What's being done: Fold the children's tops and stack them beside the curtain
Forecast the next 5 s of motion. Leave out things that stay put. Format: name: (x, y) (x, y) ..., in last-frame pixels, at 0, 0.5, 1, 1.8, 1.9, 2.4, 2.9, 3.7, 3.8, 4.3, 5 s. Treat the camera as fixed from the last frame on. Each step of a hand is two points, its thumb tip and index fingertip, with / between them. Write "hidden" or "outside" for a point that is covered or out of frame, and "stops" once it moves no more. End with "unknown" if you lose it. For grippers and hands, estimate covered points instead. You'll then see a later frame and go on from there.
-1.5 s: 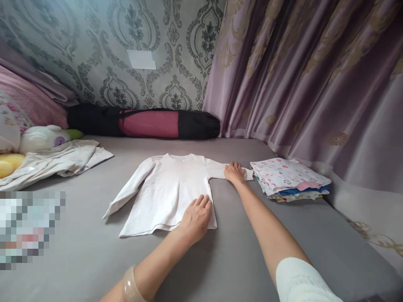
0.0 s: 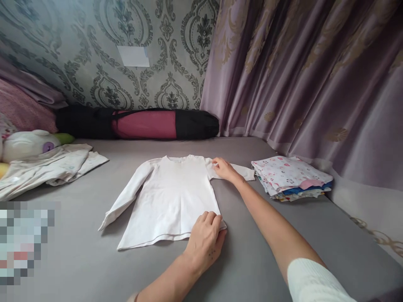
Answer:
left hand: (220, 230)/(222, 225) (217, 223)/(218, 228) (220, 226)/(222, 229) (216, 221)/(209, 202) (218, 222)/(210, 202) (201, 226)/(199, 213) (131, 232)/(129, 229) (112, 224)/(103, 231) (111, 225)/(101, 228) (110, 215)/(107, 217) (88, 188)/(92, 186)
right hand: (214, 168)/(211, 164) (216, 178)/(210, 180) (215, 175)/(210, 177) (189, 168)/(195, 161) (189, 166)/(195, 158) (187, 170)/(192, 162) (198, 217)/(193, 202) (179, 207)/(177, 195) (169, 203)/(169, 189) (151, 173)/(153, 165) (151, 170)/(152, 164)

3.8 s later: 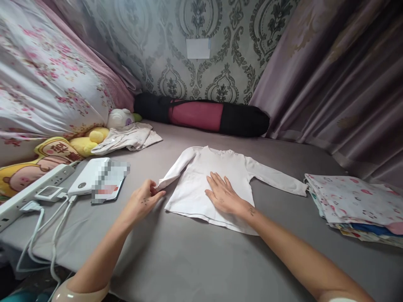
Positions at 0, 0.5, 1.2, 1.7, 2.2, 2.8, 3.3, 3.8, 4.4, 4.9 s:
left hand: (164, 191)/(156, 191) (163, 183)/(160, 184) (153, 158)/(154, 157) (152, 138)/(149, 138) (147, 148)/(149, 142) (183, 146)/(183, 146) (184, 146)/(183, 144) (183, 162)/(184, 165) (182, 162)/(189, 160) (209, 171)/(207, 165)
right hand: (207, 189)/(207, 177) (193, 159)/(195, 152) (193, 156)/(194, 151) stops

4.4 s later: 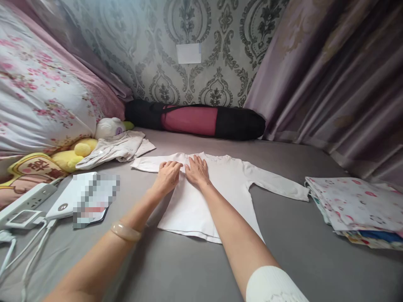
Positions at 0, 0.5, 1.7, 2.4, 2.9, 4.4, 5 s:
left hand: (176, 173)/(184, 169) (206, 180)/(204, 173) (213, 208)/(214, 191) (213, 234)/(216, 205) (223, 198)/(223, 192) (226, 193)/(226, 189) (229, 188)/(225, 188)
right hand: (187, 164)/(188, 158) (219, 174)/(221, 165) (215, 207)/(217, 189) (221, 220)/(219, 201) (245, 203)/(239, 195) (288, 197)/(290, 193) (286, 164)/(292, 158)

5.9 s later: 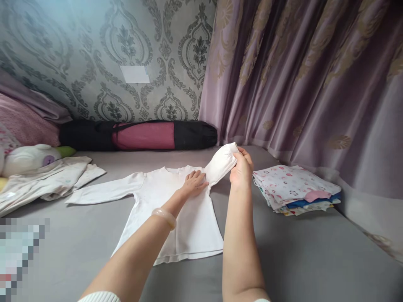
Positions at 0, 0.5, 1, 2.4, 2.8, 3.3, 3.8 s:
left hand: (208, 183)/(205, 175) (210, 185)/(205, 171) (176, 179)/(175, 177) (164, 181)/(169, 176) (160, 180)/(166, 174) (162, 183)/(163, 176) (162, 184)/(162, 177)
right hand: (234, 150)/(238, 148) (217, 150)/(221, 149) (201, 157)/(202, 155) unknown

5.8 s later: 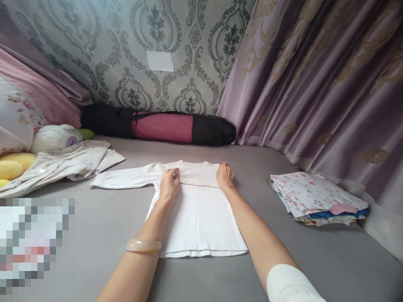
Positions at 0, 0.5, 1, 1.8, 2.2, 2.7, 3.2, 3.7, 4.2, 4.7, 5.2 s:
left hand: (176, 175)/(180, 170) (184, 176)/(186, 168) (188, 180)/(186, 174) (189, 181)/(189, 175) (178, 177)/(181, 168) (183, 176)/(184, 169) (191, 181)/(188, 174) (191, 181)/(188, 174) (190, 181)/(187, 174) (185, 177)/(180, 173) (162, 167)/(166, 166)
right hand: (221, 165)/(222, 166) (211, 168)/(215, 162) (206, 172)/(214, 165) (196, 172)/(202, 164) (182, 179)/(181, 170) (189, 173)/(191, 165) (198, 171)/(202, 164) (206, 170)/(211, 163) (207, 171)/(212, 164) (210, 170)/(218, 164) (200, 170)/(205, 161)

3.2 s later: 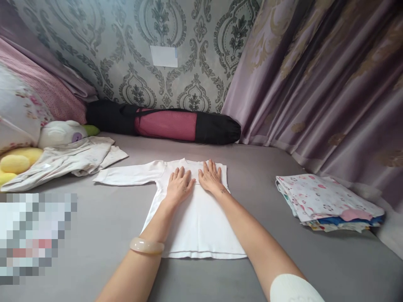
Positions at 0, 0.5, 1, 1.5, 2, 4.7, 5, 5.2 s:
white long-sleeved children's top: (194, 205) (194, 205) (194, 205) (194, 205) (194, 205) (190, 204) (185, 206) (182, 208)
left hand: (193, 180)/(191, 172) (194, 180)/(191, 172) (193, 180)/(189, 172) (188, 176)/(182, 172) (164, 165)/(168, 164) (112, 167)/(99, 169) (108, 162)/(104, 158) (113, 155)/(108, 149)
right hand: (201, 170)/(205, 163) (209, 169)/(215, 162) (210, 170)/(216, 163) (213, 170)/(222, 164) (203, 169)/(208, 160) (164, 172)/(164, 169) (158, 173)/(163, 166) (153, 174)/(163, 164)

